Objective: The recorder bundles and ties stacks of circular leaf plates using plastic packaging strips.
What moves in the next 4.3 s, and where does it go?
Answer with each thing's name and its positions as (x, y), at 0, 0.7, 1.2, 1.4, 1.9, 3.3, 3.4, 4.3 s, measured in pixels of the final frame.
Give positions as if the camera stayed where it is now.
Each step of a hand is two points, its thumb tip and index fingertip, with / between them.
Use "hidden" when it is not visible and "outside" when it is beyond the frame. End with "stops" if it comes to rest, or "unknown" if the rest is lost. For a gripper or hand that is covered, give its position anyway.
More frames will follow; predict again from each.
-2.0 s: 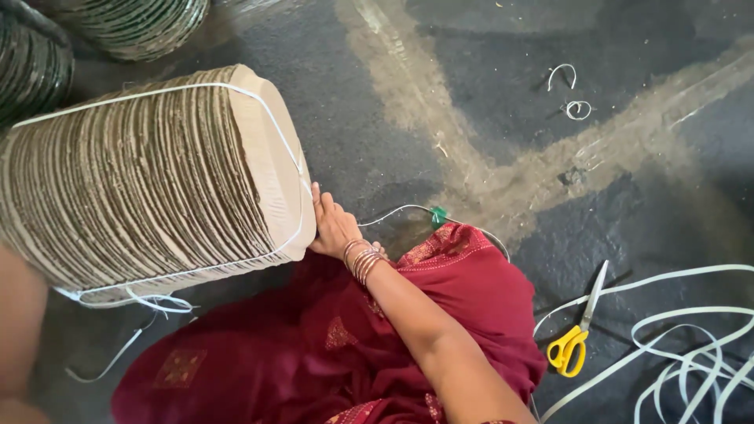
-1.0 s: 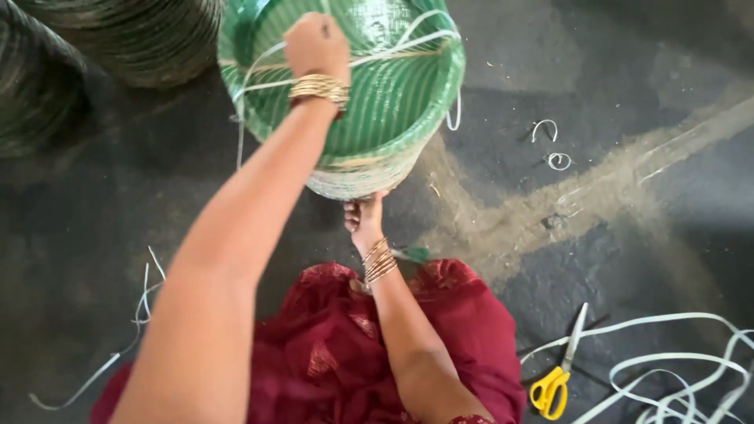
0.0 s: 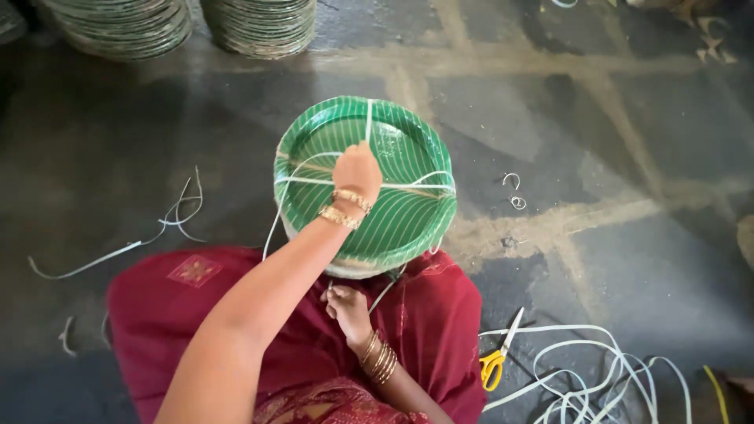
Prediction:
stack of green leaf plates: (365, 188) (311, 201) (314, 188) (311, 197) stops
white plastic packaging strip: (366, 139) (331, 220) (307, 210) (306, 234) (303, 267) (305, 237) (311, 237) (302, 181)
left hand: (369, 157)/(369, 155) (331, 272)/(328, 252) (293, 248)/(293, 239) (299, 281)/(299, 263) (312, 306)/(304, 287) (302, 284)/(296, 280) stops
right hand: (327, 293)/(323, 301) (311, 331)/(301, 333) (289, 339)/(279, 346) (300, 338)/(290, 347) (323, 300)/(307, 311) (313, 188)/(318, 178) (318, 180)/(317, 171) (330, 170)/(324, 118)

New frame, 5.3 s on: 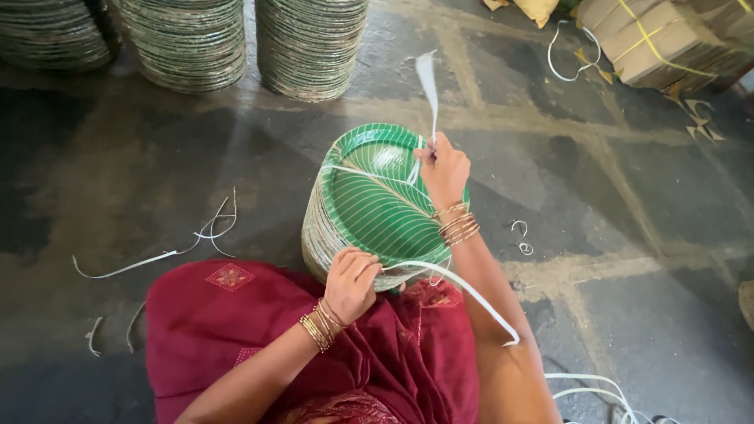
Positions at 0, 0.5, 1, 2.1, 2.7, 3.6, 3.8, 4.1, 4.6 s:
white plastic packaging strip: (416, 171) (386, 223) (381, 215) (389, 204) (392, 191) (372, 209) (374, 211) (374, 207) (368, 207)
left hand: (371, 271)/(378, 263) (363, 247)/(368, 240) (372, 243)/(371, 245) (381, 244)/(380, 243) (371, 236)/(373, 232) (360, 223)/(360, 222) (359, 225)/(359, 224) (362, 229)/(365, 223) (364, 223)/(362, 211)
right hand: (417, 151)/(428, 155) (373, 266)/(372, 272) (349, 288)/(366, 287) (416, 142)/(413, 143) (398, 196)/(397, 198) (348, 263)/(353, 257) (344, 266)/(363, 255) (346, 247)/(347, 238) (371, 331)/(367, 334)

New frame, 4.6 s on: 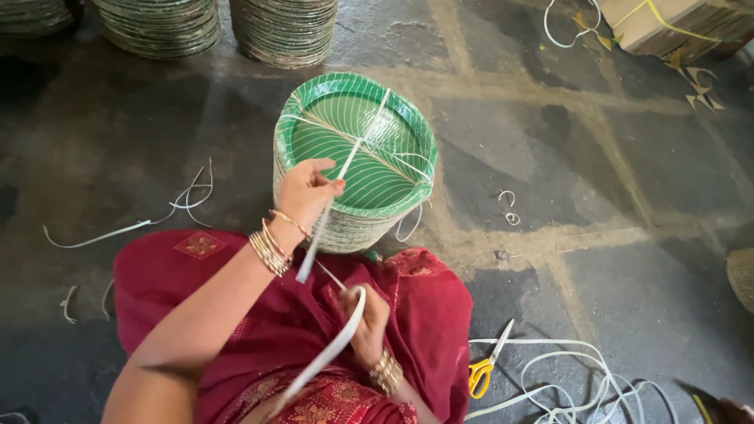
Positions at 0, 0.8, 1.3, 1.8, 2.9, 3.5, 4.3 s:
white plastic packaging strip: (345, 168) (351, 198) (344, 184) (343, 184) (363, 180) (354, 207) (359, 201)
left hand: (342, 185)/(340, 173) (331, 244)/(343, 233) (327, 233)/(330, 225) (339, 228)/(336, 227) (342, 234)/(342, 235) (347, 238)/(343, 241) (334, 250)/(343, 249)
right hand: (348, 293)/(345, 296) (360, 210)/(355, 210) (349, 196)/(342, 200) (343, 204)/(343, 207) (362, 195)/(371, 182) (394, 190)/(396, 191) (357, 135)/(364, 143)

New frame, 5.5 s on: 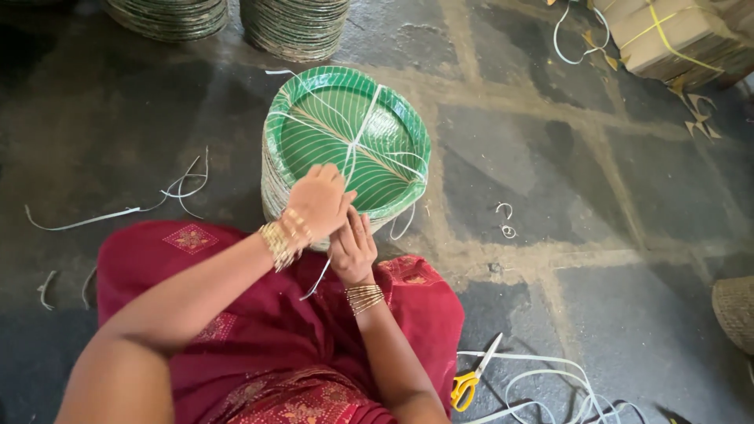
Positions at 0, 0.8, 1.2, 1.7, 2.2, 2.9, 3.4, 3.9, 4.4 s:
white plastic packaging strip: (350, 165) (341, 182) (345, 174) (347, 162) (343, 168) (351, 145) (344, 170) (342, 181) (337, 162)
left hand: (352, 200)/(340, 195) (315, 151)/(320, 139) (281, 115)/(299, 87) (293, 95)/(305, 82) (353, 128)/(354, 125) (412, 166)/(412, 161) (336, 130)/(334, 117) (339, 246)/(353, 248) (329, 197)/(325, 194)
right hand: (334, 226)/(334, 215) (333, 222)/(333, 210) (331, 219)/(333, 206) (329, 214)/(333, 200) (327, 214)/(332, 200) (334, 216)/(340, 202) (335, 222)/(342, 208) (341, 229)/(341, 218) (328, 248)/(326, 248)

